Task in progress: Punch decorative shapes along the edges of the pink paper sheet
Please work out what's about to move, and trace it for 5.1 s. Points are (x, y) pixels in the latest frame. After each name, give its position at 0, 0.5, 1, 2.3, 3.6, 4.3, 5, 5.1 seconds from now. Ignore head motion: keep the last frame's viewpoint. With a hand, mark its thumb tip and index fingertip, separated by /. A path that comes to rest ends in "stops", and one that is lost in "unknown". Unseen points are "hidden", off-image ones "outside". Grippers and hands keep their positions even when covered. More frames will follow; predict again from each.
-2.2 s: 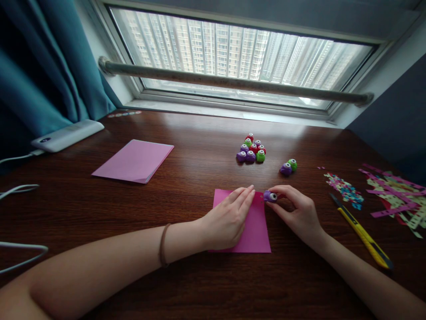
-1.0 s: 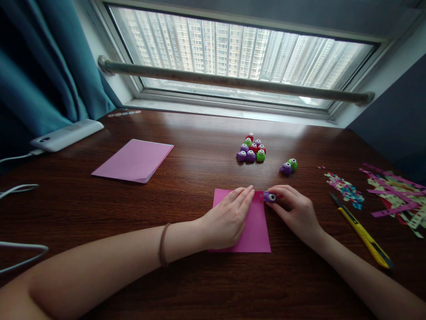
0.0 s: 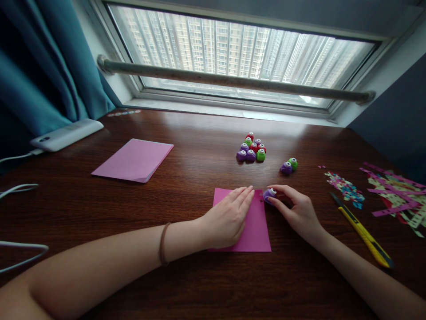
purple craft punch: (269, 194) (269, 195) (269, 195) (266, 204) (266, 209) (266, 210) hidden hidden
right hand: (270, 199)/(269, 190) (270, 200)/(268, 191) (270, 202)/(268, 191) (270, 209)/(264, 200) (269, 217)/(264, 202) (268, 216)/(266, 207) (270, 217)/(265, 205) (269, 218)/(264, 204)

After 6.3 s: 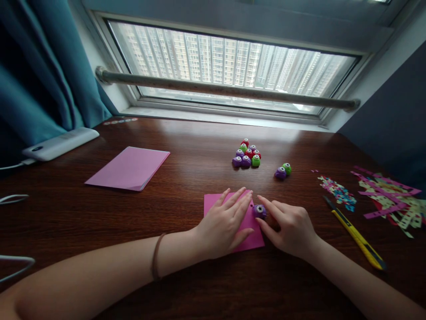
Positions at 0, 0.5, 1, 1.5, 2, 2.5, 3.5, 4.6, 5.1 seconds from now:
purple craft punch: (260, 212) (268, 195) (278, 181) (278, 178) stops
purple craft punch: (236, 162) (236, 162) (236, 162) (236, 162) (236, 162) (236, 162) (236, 162) (238, 163) (269, 194)
tiny pink paper cutout: hidden (258, 214) (258, 214) (258, 217) (267, 200) (316, 170) hidden hidden hidden
left hand: (252, 231)/(255, 198) (250, 235)/(251, 200) (251, 243)/(254, 205) unknown
right hand: (260, 219)/(258, 198) (267, 199)/(267, 196) (277, 186)/(279, 179) (260, 219)/(259, 217) (270, 199)/(272, 200) (319, 171)/(320, 171) (277, 189)/(271, 179) (241, 168)/(238, 163) (269, 198)/(266, 189)

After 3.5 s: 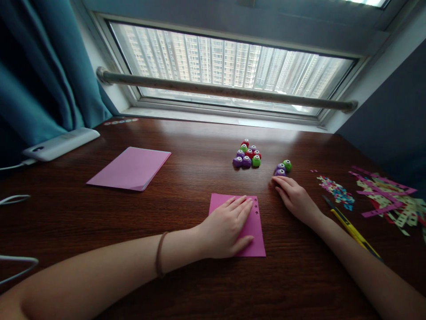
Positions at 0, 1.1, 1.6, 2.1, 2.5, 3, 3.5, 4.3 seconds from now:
purple craft punch: (238, 162) (239, 163) (270, 193) (269, 197) (267, 203) (268, 205) (266, 209) (260, 214)
left hand: (252, 241)/(256, 204) (253, 240)/(254, 204) (254, 249)/(255, 203) (254, 246)/(255, 203) (253, 243)/(255, 202) stops
right hand: (278, 188)/(271, 179) (242, 168)/(239, 163) (270, 197)/(267, 188) (265, 206)/(265, 195) (265, 210)/(264, 202) (266, 210)/(268, 208) (264, 215)/(266, 212) (264, 223)/(258, 210)

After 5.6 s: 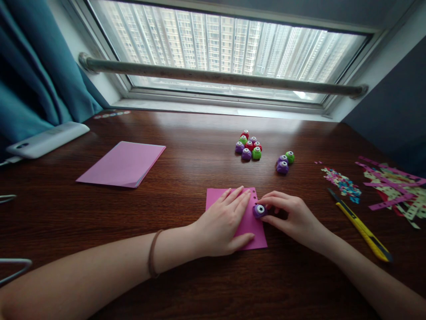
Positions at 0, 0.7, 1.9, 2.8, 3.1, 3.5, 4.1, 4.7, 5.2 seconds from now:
purple craft punch: (259, 212) (259, 211) hidden hidden hidden hidden (261, 211) (279, 179) (278, 173)
right hand: (266, 218)/(256, 209) (262, 217)/(256, 206) (263, 207)/(256, 191) (261, 207)/(257, 191) (262, 206)/(257, 191) (260, 206)/(258, 192) (259, 219)/(256, 204) (275, 182)/(278, 174) (269, 192)/(266, 190)

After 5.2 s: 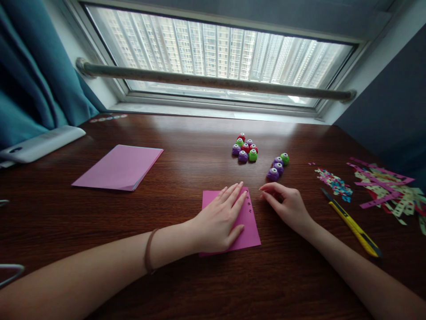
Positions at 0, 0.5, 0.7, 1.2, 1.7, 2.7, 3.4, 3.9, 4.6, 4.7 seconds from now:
tiny pink paper cutout: hidden hidden hidden hidden hidden (261, 206) (261, 205) (267, 192) (318, 165) hidden
left hand: (242, 228)/(250, 193) (245, 227)/(250, 188) (248, 226)/(249, 185) (252, 230)/(250, 187) (249, 230)/(249, 189) unknown
right hand: (264, 193)/(261, 191) (258, 205)/(254, 202) (256, 210)/(252, 210) (257, 210)/(255, 212) (257, 206)/(251, 200) (261, 200)/(264, 201) (262, 202)/(264, 204) (269, 189)/(270, 191) (323, 167)/(319, 166) (324, 170)/(320, 170)

